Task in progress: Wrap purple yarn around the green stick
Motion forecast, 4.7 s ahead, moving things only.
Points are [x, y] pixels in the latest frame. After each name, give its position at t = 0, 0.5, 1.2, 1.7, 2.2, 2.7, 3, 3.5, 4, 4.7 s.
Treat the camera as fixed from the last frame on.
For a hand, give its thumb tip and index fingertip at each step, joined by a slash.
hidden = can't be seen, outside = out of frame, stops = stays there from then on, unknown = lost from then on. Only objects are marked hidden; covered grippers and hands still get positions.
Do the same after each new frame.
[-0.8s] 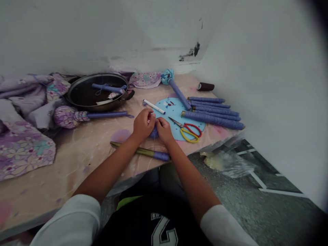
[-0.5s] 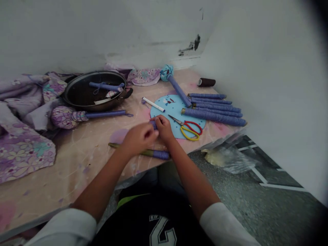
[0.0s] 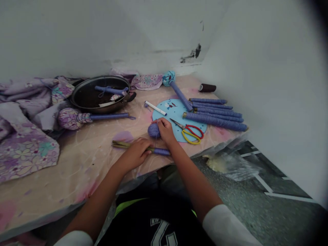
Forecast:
green stick partly wrapped in purple yarn: [142, 148] [141, 147] [137, 113] [140, 107] [129, 107] [120, 107] [127, 111] [134, 110] [129, 117] [128, 118]
left hand: [151, 151]/[154, 149] [150, 153]/[155, 146] [147, 105]/[147, 99] [150, 106]/[153, 108] [141, 108]/[140, 103] [135, 102]/[137, 100] [144, 111]/[143, 104] [146, 112]/[150, 106] [145, 112]/[145, 109] [142, 116]/[142, 112]
right hand: [158, 120]/[154, 123] [158, 120]/[155, 123] [157, 120]/[153, 123] [157, 120]/[152, 123] [156, 120]/[152, 123] [151, 123]/[147, 126] stops

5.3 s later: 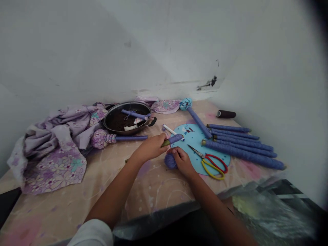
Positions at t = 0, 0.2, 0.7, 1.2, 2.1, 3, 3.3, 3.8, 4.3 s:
green stick partly wrapped in purple yarn: [156, 148] [158, 145] [164, 149] stops
left hand: [169, 148]/[167, 142] [170, 145]/[168, 139] [174, 146]/[174, 144] [177, 151]/[175, 144] [177, 149]/[176, 143] [176, 152]/[173, 144] [178, 153]/[174, 145] [177, 153]/[175, 149] [173, 152]/[174, 147]
right hand: [173, 151]/[169, 153] [173, 152]/[168, 154] [174, 151]/[170, 153] [176, 150]/[171, 150] [174, 152]/[172, 154] [171, 157]/[171, 156] [172, 156]/[171, 155] stops

